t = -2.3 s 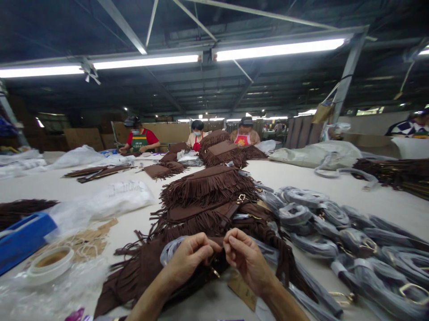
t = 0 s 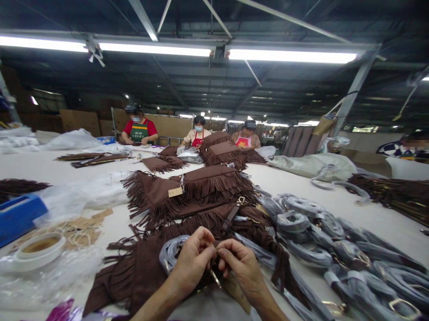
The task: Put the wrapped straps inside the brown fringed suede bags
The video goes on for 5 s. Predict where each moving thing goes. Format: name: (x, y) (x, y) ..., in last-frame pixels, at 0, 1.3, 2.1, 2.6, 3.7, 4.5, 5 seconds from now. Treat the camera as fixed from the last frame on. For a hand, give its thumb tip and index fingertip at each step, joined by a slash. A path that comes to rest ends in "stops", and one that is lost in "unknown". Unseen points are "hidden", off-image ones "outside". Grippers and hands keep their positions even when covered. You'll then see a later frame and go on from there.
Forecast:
brown fringed suede bag: (158, 267) (149, 272) (168, 280) (159, 290) (166, 285) (163, 290) (159, 298)
coiled plastic-wrapped strap: (174, 254) (171, 265) outside outside hidden hidden hidden
left hand: (214, 251)/(213, 245) (174, 289)/(181, 294) (166, 249)/(169, 257) (161, 257)/(162, 266) (148, 305)/(171, 295) outside outside
right hand: (218, 248)/(217, 254) (183, 263)/(182, 241) (207, 301)/(210, 310) (210, 291)/(211, 294) (193, 277)/(195, 261) outside outside

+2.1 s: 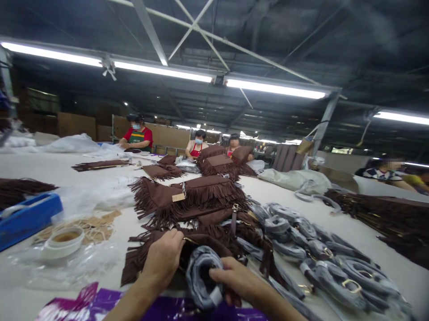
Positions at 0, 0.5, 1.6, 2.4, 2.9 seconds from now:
brown fringed suede bag: (184, 259) (179, 265) (182, 264) (177, 271) (176, 274)
left hand: (179, 239)/(180, 247) (175, 245)/(176, 253) (164, 284)/(181, 280) outside outside
right hand: (213, 276)/(215, 283) (213, 275)/(214, 276) (201, 261)/(200, 251) outside/(134, 315) (150, 320)/outside

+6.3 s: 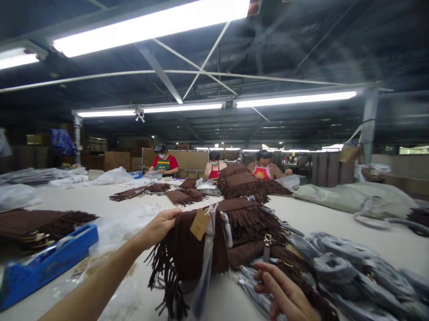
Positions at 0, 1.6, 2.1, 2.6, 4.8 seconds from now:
brown fringed suede bag: (198, 241) (219, 274) (215, 291) (225, 291) (225, 291)
left hand: (187, 217)/(188, 223) (167, 290)/(177, 288) outside (121, 304)/(131, 294) outside

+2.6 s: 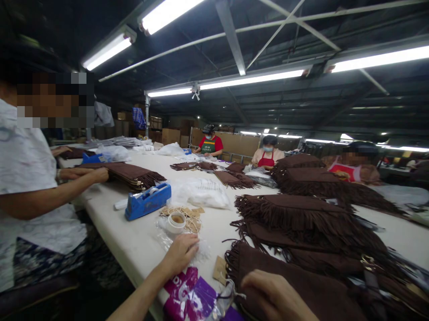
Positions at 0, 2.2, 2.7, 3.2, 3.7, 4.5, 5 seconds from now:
brown fringed suede bag: (295, 285) (295, 285) (295, 285) (295, 285) (307, 302) (301, 299) (287, 287)
coiled plastic-wrapped strap: hidden hidden hidden (272, 265) (254, 240) stops

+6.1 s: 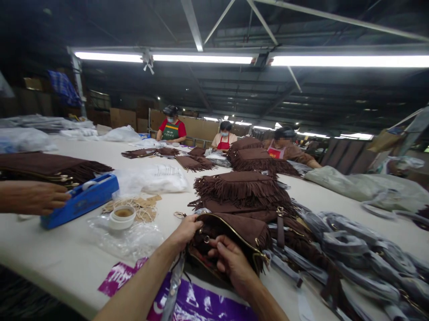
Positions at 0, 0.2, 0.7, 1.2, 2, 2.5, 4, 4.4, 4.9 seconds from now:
brown fringed suede bag: (228, 241) (227, 241) (227, 243) (227, 244) (232, 251) (241, 254) (249, 254) (250, 257) (252, 261)
left hand: (204, 227)/(208, 224) (204, 226)/(207, 223) (203, 226)/(207, 223) (203, 226)/(207, 224) (205, 234)/(209, 232) (190, 213)/(193, 223) (213, 233)/(223, 226) (220, 230)/(222, 238) (241, 245)/(236, 255)
right hand: (215, 240)/(214, 245) (214, 243)/(215, 251) (215, 249)/(213, 254) (213, 250)/(212, 254) (213, 241)/(210, 243) (214, 243)/(214, 249) (218, 236)/(217, 242) (220, 238)/(219, 243) (256, 231)/(251, 235)

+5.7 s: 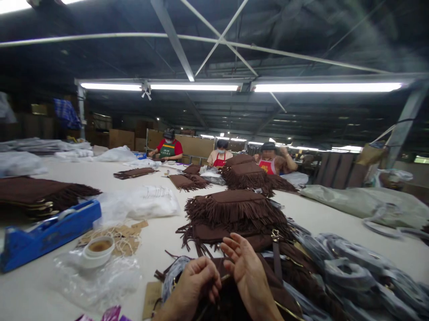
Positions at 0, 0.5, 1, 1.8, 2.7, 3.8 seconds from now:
brown fringed suede bag: (231, 290) (234, 290) (240, 293) (239, 296) (233, 304) (237, 312)
coiled plastic-wrapped strap: (176, 275) (176, 275) (176, 275) (176, 275) (180, 289) hidden
left hand: (219, 265)/(216, 282) (224, 268)/(220, 285) (216, 272)/(217, 269) (216, 272)/(215, 280) (184, 271)/(187, 255) (196, 306)/(202, 320)
right hand: (243, 241)/(233, 239) (228, 258)/(224, 266) (222, 268)/(222, 274) (218, 267)/(218, 275) (229, 259)/(225, 254) outside

